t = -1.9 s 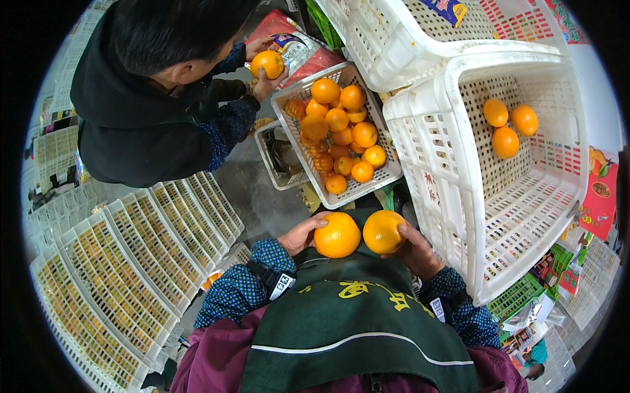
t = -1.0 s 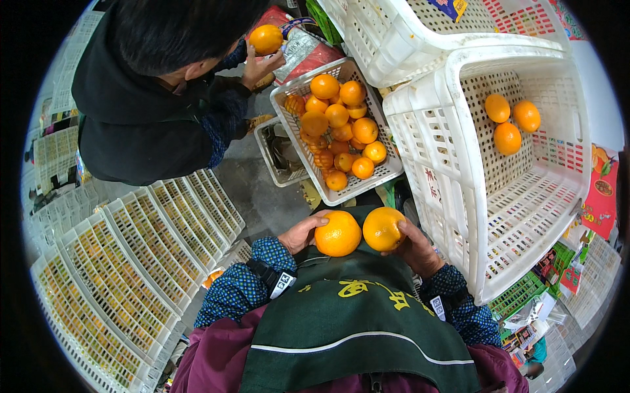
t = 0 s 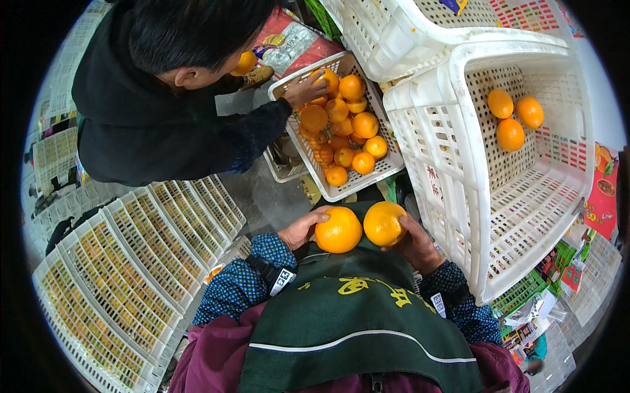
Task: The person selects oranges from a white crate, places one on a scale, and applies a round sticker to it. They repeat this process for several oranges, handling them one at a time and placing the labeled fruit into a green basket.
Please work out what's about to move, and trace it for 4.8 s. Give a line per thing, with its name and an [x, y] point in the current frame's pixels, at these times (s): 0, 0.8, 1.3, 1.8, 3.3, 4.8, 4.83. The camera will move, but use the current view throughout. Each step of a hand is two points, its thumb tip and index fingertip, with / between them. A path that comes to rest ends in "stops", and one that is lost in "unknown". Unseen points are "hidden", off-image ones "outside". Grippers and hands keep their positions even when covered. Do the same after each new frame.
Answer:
orange: [338, 230] [337, 233] [337, 233] [338, 235] [332, 208] hidden hidden
left hand: [328, 215]/[343, 211] [328, 219]/[342, 214] [327, 220]/[342, 212] [327, 224]/[346, 213] [315, 193]/[329, 190] [307, 190]/[309, 190] [308, 191]/[311, 189]
right hand: [403, 215]/[382, 210] [402, 214]/[382, 209] [404, 216]/[382, 213] [406, 226]/[386, 217] [406, 246]/[390, 235] [522, 112]/[538, 103] [522, 111]/[537, 105]

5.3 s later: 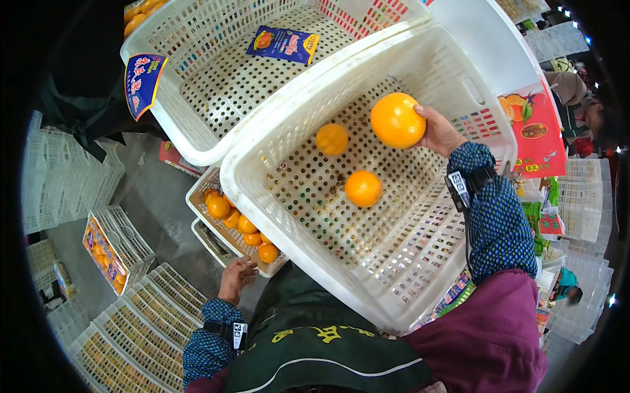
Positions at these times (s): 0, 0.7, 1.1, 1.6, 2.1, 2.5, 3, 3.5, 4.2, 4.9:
orange: [398, 120] [340, 267] [271, 291] [270, 279] [264, 261] [266, 211] [250, 144] [225, 91] [223, 71] [230, 68]
orange: [332, 140] [332, 140] [332, 140] [332, 140] [332, 140] [332, 140] [332, 140] [312, 159] [307, 159] [314, 168]
left hand: [244, 262]/[250, 259] [243, 293]/[273, 268] [223, 328]/[251, 264] [245, 339]/[236, 249] [219, 322]/[235, 234] [179, 253]/[209, 191] [184, 186]/[221, 131] [161, 111]/[200, 75] [164, 79]/[207, 56] [168, 72]/[212, 51]
right hand: [417, 105]/[398, 108] [376, 350]/[341, 219] [305, 337]/[284, 273] [286, 325]/[283, 249] [295, 309]/[283, 244] [310, 285]/[290, 173] [370, 142]/[370, 110] [316, 179]/[320, 145] [299, 174]/[308, 143] [300, 170]/[309, 151]

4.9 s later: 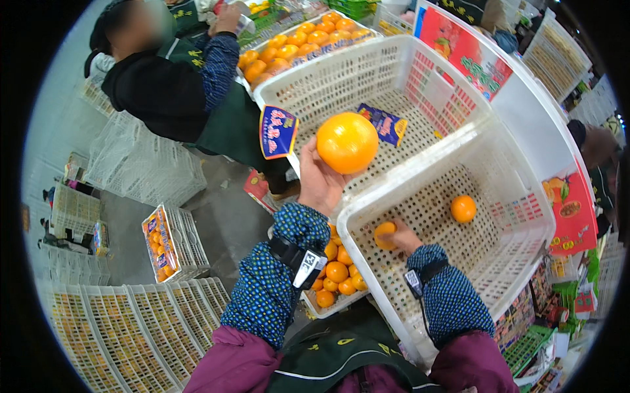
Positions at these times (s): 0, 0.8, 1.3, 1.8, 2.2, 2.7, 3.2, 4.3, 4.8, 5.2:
orange: [346, 142] [350, 141] [354, 141] [356, 143] [355, 144] [310, 225] [278, 298] [289, 310] [302, 306] [298, 310]
orange: [387, 235] [398, 276] [386, 305] [394, 296] [418, 293] [390, 304] [340, 328] hidden hidden hidden
left hand: [311, 136]/[340, 129] [317, 132]/[345, 127] [319, 133]/[350, 128] [323, 132]/[350, 129] [321, 135]/[347, 128] [272, 211]/[308, 196] [253, 289]/[274, 283] [269, 297]/[290, 297] [281, 292]/[301, 293] [276, 299]/[294, 298]
right hand: [379, 233]/[387, 219] [427, 262]/[404, 246] [413, 296]/[390, 268] [432, 276]/[393, 265] [452, 271]/[408, 263] [426, 273]/[378, 273] [360, 309]/[336, 318] [356, 350]/[342, 333] [466, 217]/[470, 201] [456, 212]/[470, 195]

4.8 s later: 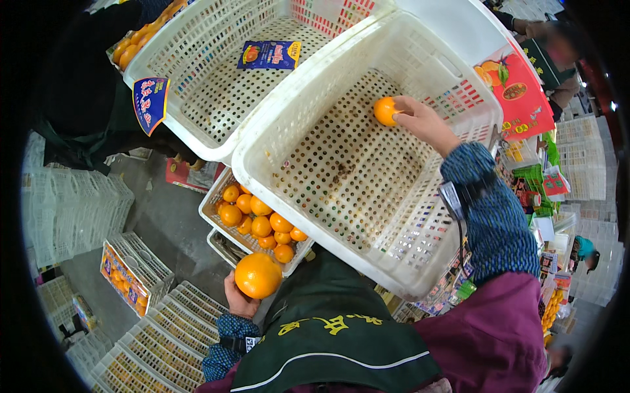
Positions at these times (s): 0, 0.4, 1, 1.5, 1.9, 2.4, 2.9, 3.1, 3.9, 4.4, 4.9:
orange: [258, 275] [257, 281] [256, 284] [254, 286] [245, 293] [252, 274] [286, 259] [288, 263] [287, 262] [266, 259] [252, 290]
orange: [387, 111] [387, 108] [367, 125] [374, 268] [304, 279] hidden hidden hidden hidden hidden hidden
right hand: [395, 116]/[394, 99] [382, 118]/[393, 97] [382, 95]/[357, 102] [415, 264]/[362, 225] [307, 271]/[298, 264] [276, 261]/[265, 255] [295, 227]/[271, 238] [292, 229]/[266, 242] [285, 241]/[258, 256] [267, 262]/[254, 234] [251, 254]/[242, 264]

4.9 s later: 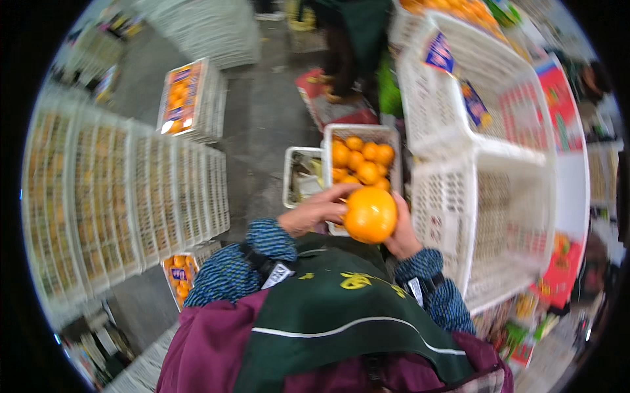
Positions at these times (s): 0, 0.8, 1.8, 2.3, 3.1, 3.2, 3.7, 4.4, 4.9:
orange: [370, 214] [364, 203] [395, 220] [400, 233] [404, 324] [408, 336] [426, 350] [416, 363] [431, 374]
left hand: [347, 209]/[357, 191] [351, 171]/[375, 175] [387, 205]/[395, 198] [398, 210]/[410, 201] [424, 300]/[422, 299] [427, 313]/[424, 312] [439, 340]/[430, 341] [458, 360]/[447, 362] [457, 355]/[447, 353]
right hand: [396, 194]/[375, 192] [409, 201]/[385, 196] [430, 205]/[408, 190] [427, 229]/[408, 214] [422, 320]/[417, 308] [424, 335]/[419, 321] [432, 374]/[440, 356] [422, 372]/[432, 360] [433, 383]/[444, 372]

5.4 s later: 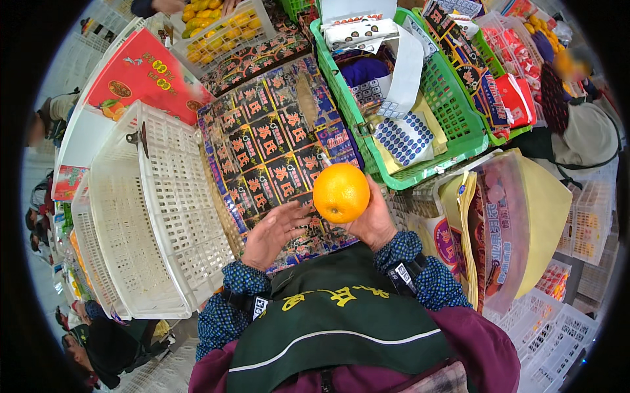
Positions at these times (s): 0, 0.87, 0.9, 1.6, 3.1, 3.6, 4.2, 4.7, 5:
orange: [341, 194] [312, 221] [311, 222] [375, 167] [422, 126] [420, 128] [419, 130] stops
long white sticker strip: [407, 74] [407, 74] [407, 74] [407, 74] [415, 64] outside outside stops
left hand: [274, 214]/[298, 203] [278, 210]/[301, 199] [278, 211]/[301, 199] [289, 208]/[316, 191] [404, 77]/[406, 63] outside outside [358, 3]/outside [343, 14]/[352, 3]
right hand: [369, 174]/[334, 172] [345, 199]/[326, 186] [342, 201]/[324, 189] [409, 152]/[377, 138] [450, 136]/[430, 119] [449, 135]/[429, 117] [447, 139]/[429, 121] [446, 139]/[427, 120] [442, 134]/[422, 116]

